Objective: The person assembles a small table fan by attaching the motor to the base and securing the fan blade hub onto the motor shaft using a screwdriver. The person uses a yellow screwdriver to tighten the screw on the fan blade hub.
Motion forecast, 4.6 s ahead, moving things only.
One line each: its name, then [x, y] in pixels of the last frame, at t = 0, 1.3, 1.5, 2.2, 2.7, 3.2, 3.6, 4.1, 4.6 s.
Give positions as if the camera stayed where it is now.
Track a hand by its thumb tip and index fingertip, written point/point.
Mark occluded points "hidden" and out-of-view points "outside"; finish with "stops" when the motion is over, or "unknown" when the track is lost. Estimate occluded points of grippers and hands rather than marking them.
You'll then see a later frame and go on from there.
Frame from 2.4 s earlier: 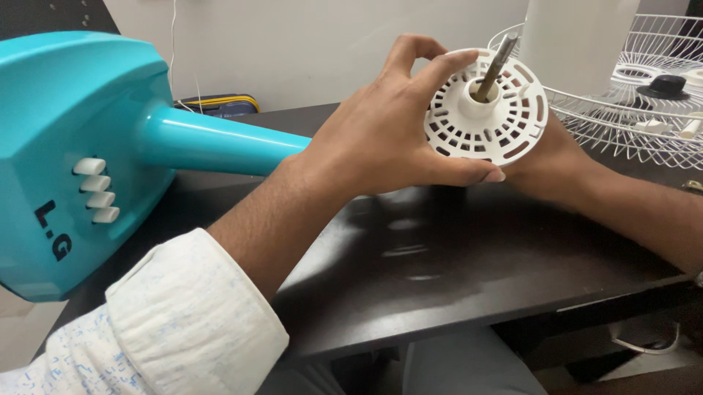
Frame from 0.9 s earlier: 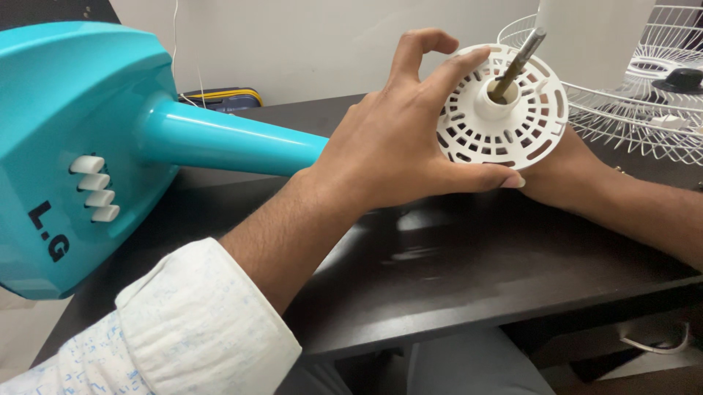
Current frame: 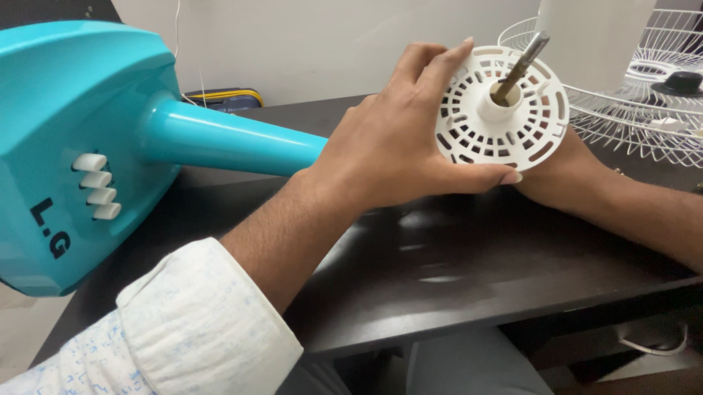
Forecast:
right hand: [483, 160]/[478, 129] [473, 170]/[475, 115] [473, 170]/[475, 115] [473, 168]/[475, 116] [475, 169]/[475, 124] [473, 169]/[475, 121] [472, 171]/[476, 116] [473, 163]/[476, 115] [472, 165]/[474, 110]

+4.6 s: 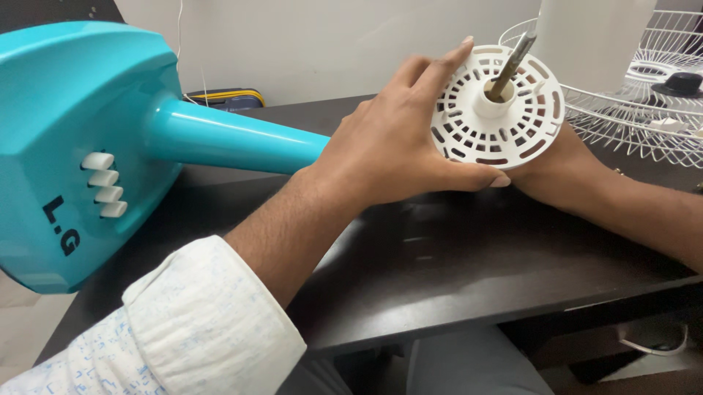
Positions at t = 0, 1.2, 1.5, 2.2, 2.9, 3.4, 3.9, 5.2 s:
white round slotted motor cover: [498, 108] [501, 110] [499, 111] [500, 118] [498, 114] [498, 110] [497, 109] [487, 98]
fan motor with metal shaft: [494, 94] [501, 96] [498, 97] [498, 104] [497, 99] [496, 95] [497, 94] [492, 77]
left hand: [494, 189]/[462, 38] [494, 192]/[463, 40] [495, 191]/[461, 41] [499, 186]/[456, 37] [505, 191]/[466, 57] [506, 181]/[465, 48] [503, 187]/[464, 44] [494, 165]/[451, 46]
right hand: [471, 165]/[473, 110] [479, 168]/[477, 120] [475, 171]/[471, 121] [483, 168]/[474, 133] [481, 167]/[474, 133] [480, 166]/[471, 128] [476, 168]/[473, 123] [473, 163]/[478, 119]

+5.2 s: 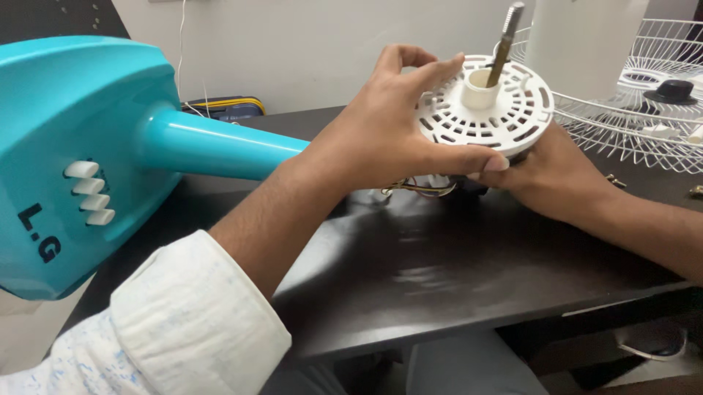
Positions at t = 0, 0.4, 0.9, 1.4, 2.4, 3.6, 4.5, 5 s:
white round slotted motor cover: [484, 106] [491, 110] [493, 117] [497, 112] stops
fan motor with metal shaft: [490, 86] [490, 92] [494, 109] [496, 108] [498, 111] [503, 98] [506, 106] [505, 113]
teal fan base with neck: [112, 147] [111, 151] [114, 144] [103, 139] [111, 132] [95, 138] [103, 130] [101, 134]
left hand: [492, 172]/[449, 56] [495, 179]/[450, 53] [491, 199]/[465, 62] [493, 196]/[469, 58] [494, 196]/[468, 50] [502, 187]/[462, 47] [504, 190]/[463, 39] [496, 193]/[465, 38]
right hand: [472, 170]/[477, 127] [472, 184]/[467, 154] [475, 191]/[477, 133] [476, 187]/[473, 139] [478, 192]/[473, 150] [483, 168]/[477, 142] [483, 178]/[479, 134] [483, 178]/[478, 148]

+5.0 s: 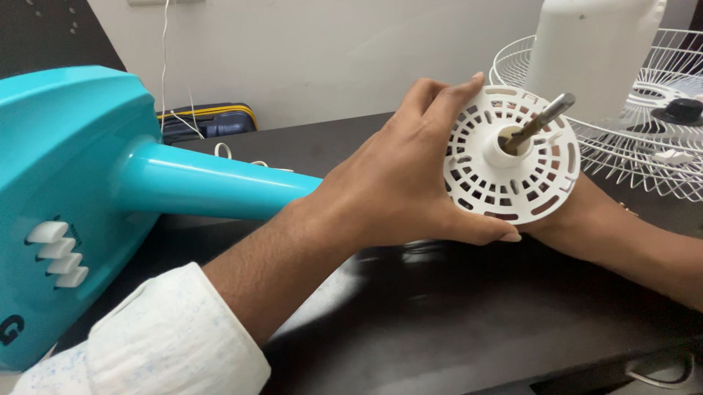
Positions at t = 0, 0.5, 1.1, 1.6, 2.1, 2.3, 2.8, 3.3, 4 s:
right hand: [488, 212]/[482, 180] [487, 206]/[484, 164] [489, 204]/[483, 166] [482, 223]/[480, 175] [483, 219]/[483, 167] [481, 230]/[481, 179] [614, 195]/[607, 186] [629, 219]/[628, 215] [638, 219]/[635, 213]

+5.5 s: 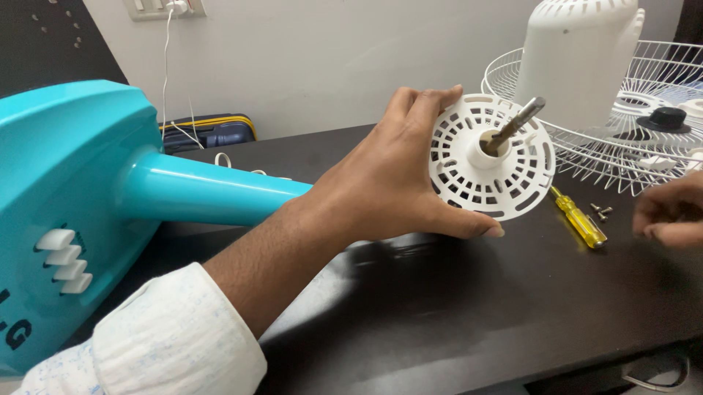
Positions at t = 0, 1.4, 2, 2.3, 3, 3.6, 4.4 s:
small metal screw: [644, 233] [475, 119] [474, 120] [474, 119] [470, 124] [472, 116] [465, 119]
right hand: [652, 234]/[648, 228] [498, 126]/[490, 111] [487, 129]/[477, 117] [491, 125]/[478, 113] [506, 138]/[479, 118] [497, 122]/[470, 104] [579, 158]/[594, 146]

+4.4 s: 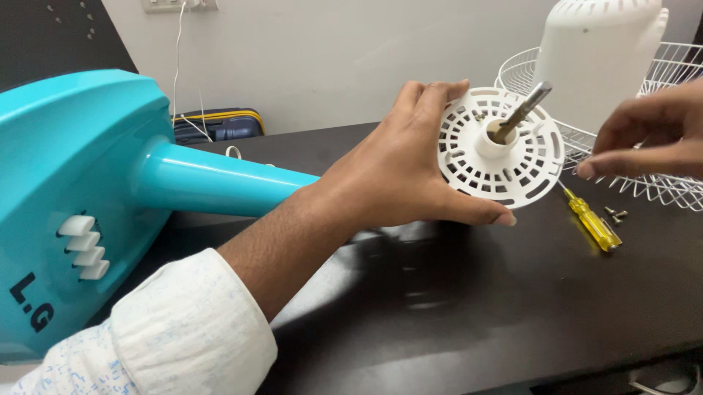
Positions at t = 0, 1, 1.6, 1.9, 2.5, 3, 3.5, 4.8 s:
white round slotted motor cover: [500, 147] [502, 149] [492, 142] [487, 139] [484, 144] [489, 137] [479, 136] [489, 157]
fan motor with metal shaft: [498, 136] [501, 137] [492, 122] [486, 122] [483, 141] [471, 162] [468, 184] [483, 147]
teal fan base with neck: [103, 189] [104, 188] [65, 209] [64, 214] [78, 207] [52, 212] [76, 203] [107, 183]
left hand: [502, 228]/[456, 86] [502, 227]/[460, 82] [491, 210]/[449, 85] [487, 209]/[444, 79] [474, 221]/[450, 72] [486, 196]/[443, 89] [482, 187]/[438, 99] [490, 242]/[453, 85]
right hand: [591, 160]/[606, 148] [527, 126]/[488, 105] [500, 59]/[494, 57] [563, 29]/[560, 63] [510, 209]/[491, 141] [474, 215]/[456, 156] [470, 207]/[459, 143] [482, 206]/[483, 145]

